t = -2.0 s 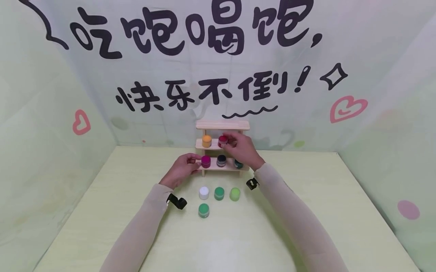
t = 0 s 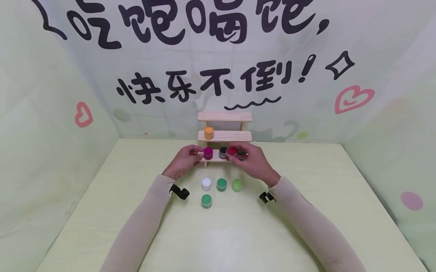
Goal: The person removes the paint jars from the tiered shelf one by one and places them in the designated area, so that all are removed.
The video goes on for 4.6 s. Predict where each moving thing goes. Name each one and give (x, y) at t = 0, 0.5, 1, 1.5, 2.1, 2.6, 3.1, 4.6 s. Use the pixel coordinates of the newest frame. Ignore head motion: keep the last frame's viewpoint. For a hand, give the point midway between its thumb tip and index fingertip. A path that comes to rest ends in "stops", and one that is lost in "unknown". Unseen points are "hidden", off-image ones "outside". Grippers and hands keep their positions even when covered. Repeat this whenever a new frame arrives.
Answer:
red paint jar: (232, 153) (231, 162) (227, 174) (227, 186) (224, 197) stops
right hand: (230, 153) (230, 162) (225, 175) (225, 187) (223, 200) (222, 203) (222, 197) (217, 153)

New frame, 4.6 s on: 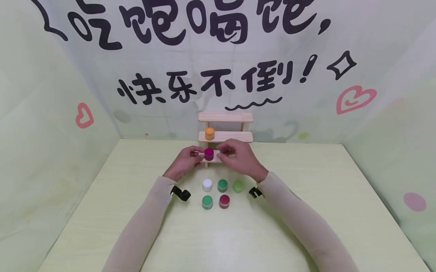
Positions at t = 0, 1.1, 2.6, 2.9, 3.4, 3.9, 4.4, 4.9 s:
orange paint jar: (210, 134) (210, 134) (222, 142) (227, 148) (233, 158) (236, 169) (239, 181) (240, 190)
right hand: (218, 153) (209, 133) (220, 142) (225, 148) (232, 157) (234, 171) (238, 182) (240, 193)

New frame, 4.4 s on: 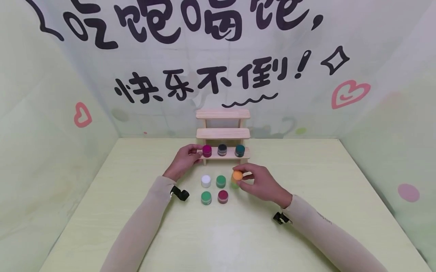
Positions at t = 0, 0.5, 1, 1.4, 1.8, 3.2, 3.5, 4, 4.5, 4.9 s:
orange paint jar: (237, 177) (238, 186) (239, 195) stops
dark teal paint jar: (240, 150) (240, 150) (240, 150) (240, 150) (240, 150) (240, 150) (239, 151) (240, 151) (239, 153) (235, 158)
right hand: (236, 177) (238, 188) (238, 198) (238, 199) (239, 195) (244, 152) (242, 148) (238, 150) (238, 153) (234, 159)

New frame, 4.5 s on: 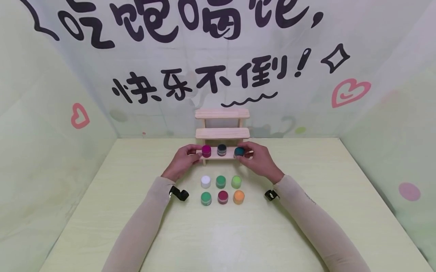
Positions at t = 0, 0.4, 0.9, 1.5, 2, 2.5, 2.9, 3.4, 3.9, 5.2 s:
dark teal paint jar: (239, 153) (235, 158) (227, 166) (217, 180) (212, 192) (208, 206) (206, 215) stops
right hand: (238, 153) (234, 159) (226, 168) (215, 182) (210, 194) (205, 209) (205, 218) (205, 221) (205, 221) (217, 166)

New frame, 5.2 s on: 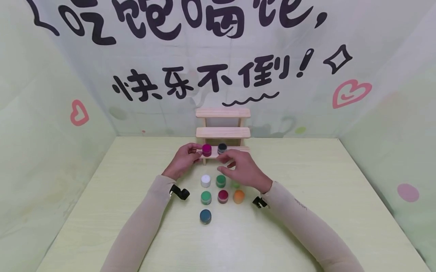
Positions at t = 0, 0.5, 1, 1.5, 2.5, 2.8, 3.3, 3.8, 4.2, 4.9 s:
black paint jar: (222, 148) (222, 149) (223, 149) (223, 150) (225, 164) (224, 169) (227, 183) (227, 196) (227, 207) (227, 216)
right hand: (218, 166) (222, 153) (221, 150) (221, 149) (223, 165) (222, 171) (225, 185) (226, 198) (226, 210) (227, 220)

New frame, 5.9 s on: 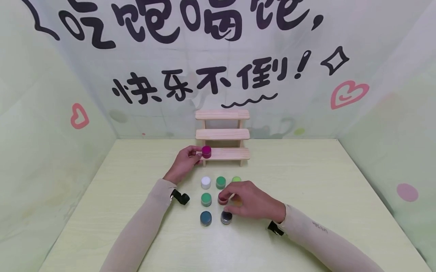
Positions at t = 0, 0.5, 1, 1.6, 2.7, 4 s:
magenta paint jar: (206, 152) (206, 152) (206, 152) (207, 151) (208, 152) (222, 167)
right hand: (223, 205) (221, 187) (214, 170) (208, 154) (206, 154) (220, 168)

